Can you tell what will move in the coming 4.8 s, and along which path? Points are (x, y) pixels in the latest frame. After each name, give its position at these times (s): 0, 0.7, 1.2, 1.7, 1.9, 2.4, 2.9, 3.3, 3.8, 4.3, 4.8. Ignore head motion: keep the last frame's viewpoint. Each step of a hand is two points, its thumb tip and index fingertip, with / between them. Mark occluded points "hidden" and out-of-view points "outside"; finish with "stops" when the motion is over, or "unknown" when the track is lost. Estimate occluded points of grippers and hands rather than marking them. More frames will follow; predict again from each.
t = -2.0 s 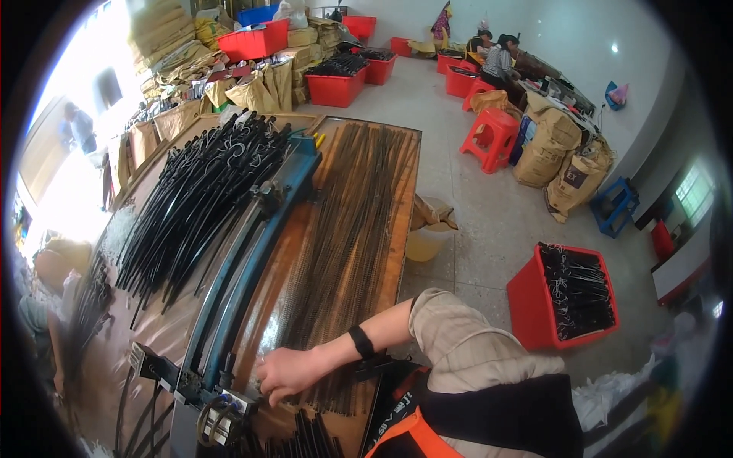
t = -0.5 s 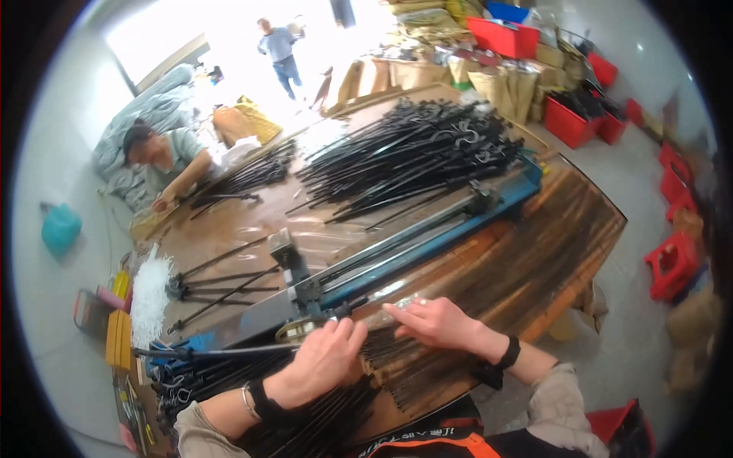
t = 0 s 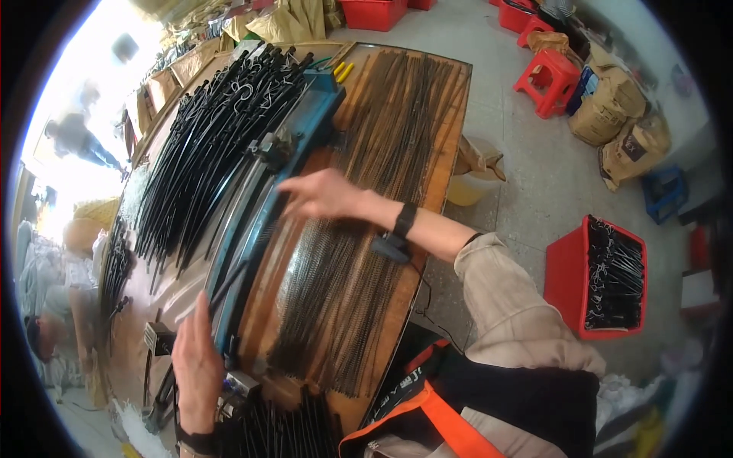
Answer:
black umbrella shaft: (192, 338) (192, 359) (195, 432) (209, 434) (178, 452) outside outside (188, 421) (185, 421) (186, 419) (191, 417)
long thin metal spring: (295, 200) (260, 239) (260, 302) (247, 326) (240, 264) (162, 339) (200, 280) (238, 228) (232, 239) hidden hidden
left hand: (204, 333)/(199, 298) (190, 363)/(187, 344) (203, 405)/(191, 390) (214, 420)/(204, 400) (173, 436)/(162, 427) outside outside/(177, 454) (193, 378)/(190, 379) (190, 376)/(189, 379) stops
right hand: (280, 220)/(266, 201) (257, 267)/(256, 259) (253, 305)/(248, 301) (251, 333)/(237, 330) (249, 271)/(235, 269) (181, 372)/(177, 367) (205, 268)/(205, 269) (256, 177)/(256, 171) (251, 196)/(242, 190) (261, 311)/(239, 307) (261, 326)/(242, 318)

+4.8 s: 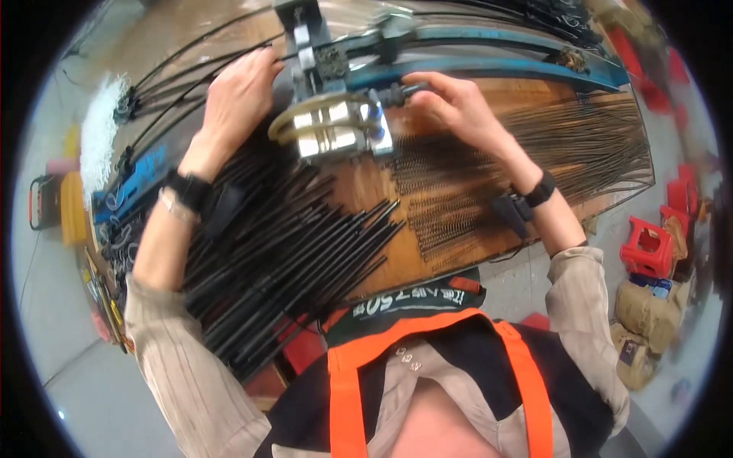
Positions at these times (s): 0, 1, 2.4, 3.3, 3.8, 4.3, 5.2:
black umbrella shaft: (208, 114) (180, 106) hidden hidden hidden hidden hidden
black umbrella shaft: hidden hidden (336, 53) (267, 123) (267, 132) (132, 108) (120, 194)
long thin metal spring: hidden hidden (523, 89) (468, 101) (461, 106) outside (384, 15)
left hand: (276, 65)/(268, 67) (265, 226)/(259, 215) (361, 70)/(408, 38) (277, 120)/(315, 85) (268, 134)/(298, 101) (127, 131)/(126, 98) (134, 178)/(131, 158)
right hand: (422, 115)/(411, 90) (398, 183)/(387, 170) (498, 86)/(506, 64) (453, 98)/(449, 72) (438, 109)/(440, 74) (391, 32)/(388, 32) (429, 27)/(424, 26)

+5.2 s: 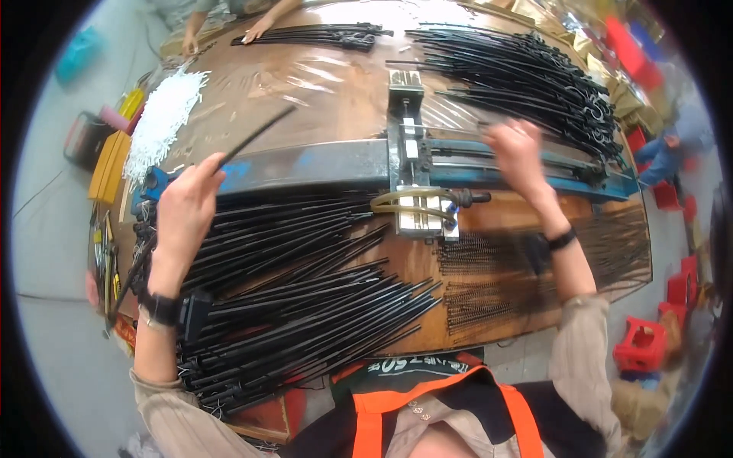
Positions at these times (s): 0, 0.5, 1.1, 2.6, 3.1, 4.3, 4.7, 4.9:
black umbrella shaft: (200, 180) (288, 152) (299, 161) hidden hidden (285, 109) stops
black umbrella shaft: hidden hidden hidden hidden (282, 283) (421, 205) (466, 144) (455, 132)
long thin metal spring: (464, 118) (515, 149) hidden hidden hidden hidden hidden hidden
long thin metal spring: hidden hidden hidden hidden (531, 229) (538, 225) (557, 201) (571, 186)
left hand: (220, 173)/(224, 153) (363, 149)/(354, 146) (352, 146)/(343, 149) (273, 178)/(272, 171) (314, 288)/(307, 275) (447, 211)/(452, 202) (483, 165)/(507, 155) (492, 163)/(510, 155)
right hand: (495, 137)/(492, 136) (567, 161)/(568, 161) (530, 175)/(529, 156) (456, 235)/(461, 225) (450, 244)/(452, 238) (497, 217)/(510, 191) (540, 189)/(550, 169) (560, 183)/(565, 172)

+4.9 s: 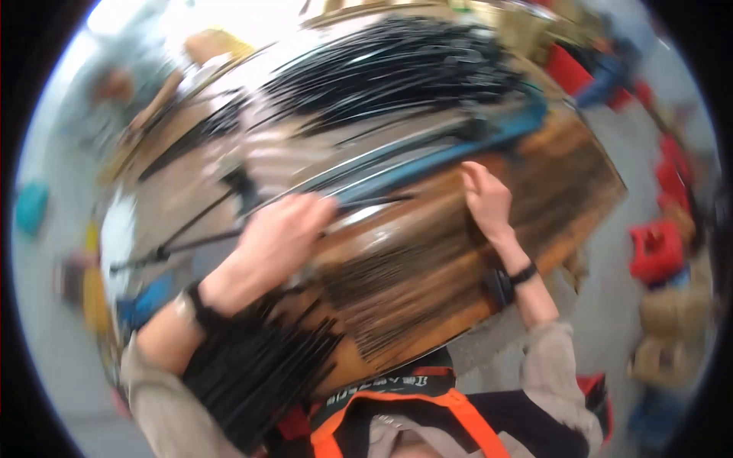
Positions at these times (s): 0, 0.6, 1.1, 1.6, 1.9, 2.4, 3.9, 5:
black umbrella shaft: (263, 229) (222, 272) (125, 260) (147, 296) (155, 285) (208, 232) (194, 252) (187, 222)
long thin metal spring: (467, 177) (371, 243) (351, 178) (155, 164) (209, 222) (379, 142) hidden hidden
left hand: (324, 230)/(339, 210) (248, 273)/(262, 253) (134, 269)/(129, 250) (135, 307)/(127, 290) (142, 296)/(135, 279) (217, 238)/(215, 230) (227, 225)/(226, 229) (251, 332)/(242, 331)
right hand: (451, 181)/(454, 165) (356, 246)/(353, 225) (366, 195)/(363, 184) (219, 218)/(219, 212) (229, 220)/(234, 215) (438, 125)/(437, 122) (378, 220)/(367, 206) (337, 276)/(338, 266)

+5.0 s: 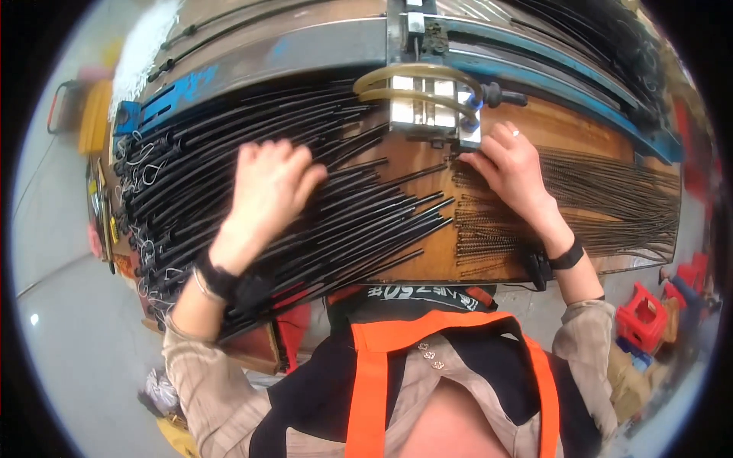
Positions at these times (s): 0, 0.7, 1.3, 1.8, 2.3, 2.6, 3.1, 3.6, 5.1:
black umbrella shaft: (269, 183) (324, 191) (285, 202) (277, 186) (351, 44) (397, 26) (390, 21) (374, 45) (165, 97)
long thin metal spring: (567, 166) (580, 196) (565, 174) (565, 203) (597, 131) (627, 144) (621, 150) (587, 124) (333, 1)
left hand: (312, 170)/(299, 165) (381, 197)/(365, 197) (417, 194)/(391, 190) (423, 202)/(398, 196) (382, 59)/(417, 36) (488, 56)/(524, 53) (449, 33)/(488, 31) (407, 56)/(459, 42) (158, 91)/(153, 69)
right hand: (468, 151)/(478, 141) (466, 182)/(457, 167) (488, 179)/(482, 156) (481, 196)/(464, 176) (559, 127)/(577, 106) (608, 143)/(619, 130) (607, 169)/(605, 132) (559, 124)/(569, 110) (352, 7)/(353, 5)

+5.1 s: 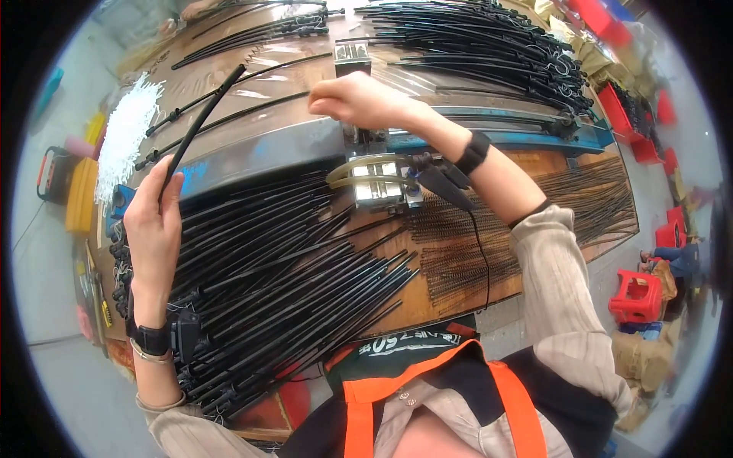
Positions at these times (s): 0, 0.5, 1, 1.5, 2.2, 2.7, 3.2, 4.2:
black umbrella shaft: (163, 183) (241, 146) (240, 141) (229, 147) (240, 138) (242, 110) (242, 110) hidden
black umbrella shaft: hidden hidden hidden hidden hidden (302, 239) (328, 246) (391, 133)
long thin metal spring: (304, 103) (478, 105) (477, 112) hidden hidden hidden hidden hidden
long thin metal spring: hidden hidden hidden hidden hidden (516, 209) (509, 214) (512, 181)
left hand: (173, 176)/(167, 155) (284, 137)/(289, 123) (326, 118)/(312, 124) (311, 117)/(300, 122) (304, 114)/(297, 115) (340, 219)/(331, 220) (352, 241)/(350, 236) (420, 173)/(430, 164)
right hand: (319, 108)/(318, 105) (529, 110)/(526, 107) (533, 114)/(533, 113) (481, 166)/(476, 145) (442, 178)/(439, 162) (421, 229)/(431, 219) (427, 207)/(423, 212) (496, 190)/(501, 164)

